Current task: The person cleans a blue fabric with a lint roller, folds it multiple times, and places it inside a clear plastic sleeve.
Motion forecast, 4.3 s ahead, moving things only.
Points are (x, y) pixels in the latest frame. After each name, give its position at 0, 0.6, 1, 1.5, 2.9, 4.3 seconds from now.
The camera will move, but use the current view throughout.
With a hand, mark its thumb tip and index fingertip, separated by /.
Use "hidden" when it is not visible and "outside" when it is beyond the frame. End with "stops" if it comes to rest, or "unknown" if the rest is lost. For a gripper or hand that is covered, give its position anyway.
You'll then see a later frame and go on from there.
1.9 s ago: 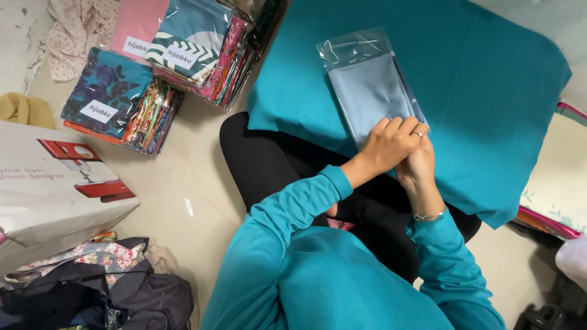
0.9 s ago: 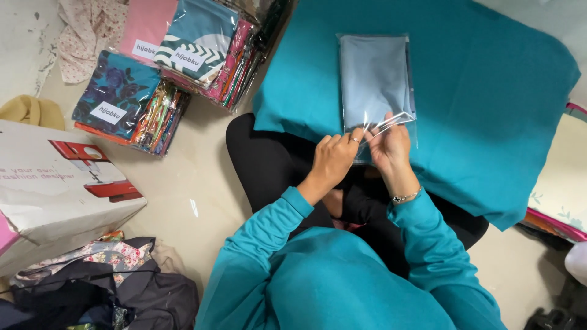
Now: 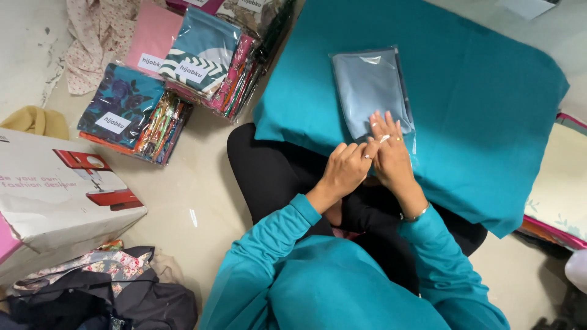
folded light blue fabric: (371, 93) (368, 92) (371, 94) (370, 92) (370, 96) (368, 111)
clear plastic sleeve: (373, 104) (372, 103) (375, 105) (374, 103) (375, 108) (386, 113)
left hand: (359, 149)/(376, 139) (363, 153)/(376, 136) (362, 155)/(371, 119) (371, 150)/(369, 121) (356, 165)/(386, 141) (358, 91)/(362, 68)
right hand: (368, 141)/(370, 117) (359, 125)/(380, 95) (363, 120)/(379, 87) (353, 111)/(373, 74) (404, 168)/(409, 156) (453, 147)/(468, 133)

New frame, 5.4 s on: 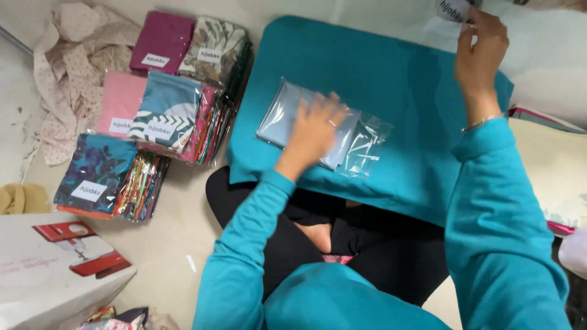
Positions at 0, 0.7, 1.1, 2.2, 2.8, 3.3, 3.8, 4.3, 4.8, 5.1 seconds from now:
folded light blue fabric: (308, 124) (308, 120) (308, 118) (309, 139) (311, 139) (308, 137) (314, 143) stops
clear plastic sleeve: (323, 128) (322, 124) (321, 122) (320, 145) (319, 143) (318, 143) (324, 147) stops
white hijabku label card: hidden (447, 4) (451, 29) (335, 141) (333, 146) (329, 134) (329, 140) (327, 140) (308, 131) (305, 130)
left hand: (333, 137)/(344, 110) (358, 189)/(374, 167) (363, 167)/(364, 165) (369, 188)/(373, 204) (364, 188)/(370, 183) (361, 192)/(368, 201) (369, 193)/(378, 193) (369, 198)/(377, 197) (368, 200)/(371, 214) (366, 199)/(371, 215)
right hand: (464, 30)/(464, 11) (453, 5)/(460, 4) (453, 40)/(458, 33) (343, 153)/(341, 146) (344, 167)/(336, 153) (335, 157)/(326, 142) (344, 175)/(330, 155) (333, 166)/(325, 147) (324, 154)/(311, 140) (317, 151)/(307, 138)

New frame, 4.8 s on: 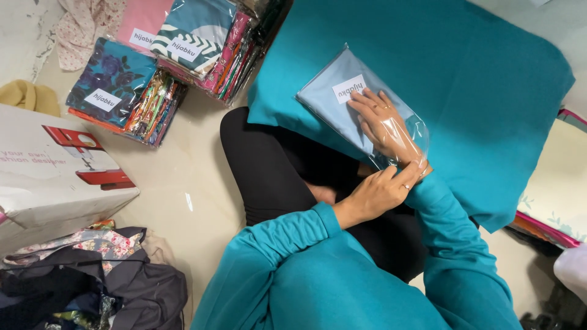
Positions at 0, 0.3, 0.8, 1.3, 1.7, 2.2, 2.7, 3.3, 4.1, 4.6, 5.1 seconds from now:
folded light blue fabric: (354, 102) (356, 101) (354, 102) (354, 101) (353, 107) (357, 107) (385, 101) (419, 92) (423, 100) (421, 97) (427, 98)
clear plastic sleeve: (364, 111) (366, 110) (364, 112) (364, 111) (364, 118) (369, 117) (401, 105) (434, 77) (441, 77) (435, 83) (427, 98)
white hijabku label card: (350, 89) (346, 88) (338, 84) (336, 81) hidden hidden hidden (381, 110) (386, 120) (386, 119) (392, 120)
left hand: (405, 170)/(403, 186) (403, 169)/(402, 186) (402, 170)/(404, 180) (412, 172)/(408, 149) (361, 113)/(356, 79) (387, 123)/(394, 89) (429, 101)/(430, 86) (421, 30)/(423, 34) (411, 33)/(406, 8) (406, 85)/(417, 40) (412, 71)/(408, 60)
right hand: (360, 119)/(350, 100) (353, 114)/(346, 98) (349, 116)/(343, 96) (349, 115)/(341, 97) (354, 129)/(351, 105) (432, 174)/(431, 161) (396, 187)/(417, 158) (505, 83)/(488, 76) (508, 93)/(543, 74) (459, 129)/(498, 86) (466, 127)/(482, 113)

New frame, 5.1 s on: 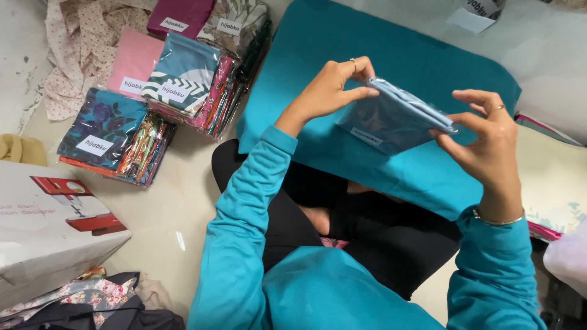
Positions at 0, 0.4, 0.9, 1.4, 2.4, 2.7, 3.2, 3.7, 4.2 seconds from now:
folded light blue fabric: (394, 114) (373, 123) (358, 132) (363, 115) (363, 120) (367, 119) (376, 114) (359, 117) (243, 129)
clear plastic sleeve: (394, 114) (373, 123) (358, 132) (363, 115) (363, 120) (367, 119) (376, 114) (359, 117) (241, 128)
white hijabku label card: (367, 137) (352, 154) (340, 154) (351, 139) (348, 148) (349, 144) (350, 131) (335, 153) hidden
left hand: (377, 93)/(372, 84) (360, 74)/(352, 76) (362, 89)/(358, 72) (361, 100)/(362, 74) (351, 91)/(336, 74) (363, 89)/(362, 77) (349, 107)/(348, 95) (344, 97)/(337, 100) (229, 120)/(262, 89)
right hand: (433, 134)/(443, 122) (417, 101)/(416, 103) (390, 100)/(405, 81) (361, 100)/(367, 82) (343, 126)/(357, 99) (396, 107)/(431, 84) (399, 125)/(424, 100) (402, 104)/(406, 96) (336, 215)/(329, 187)

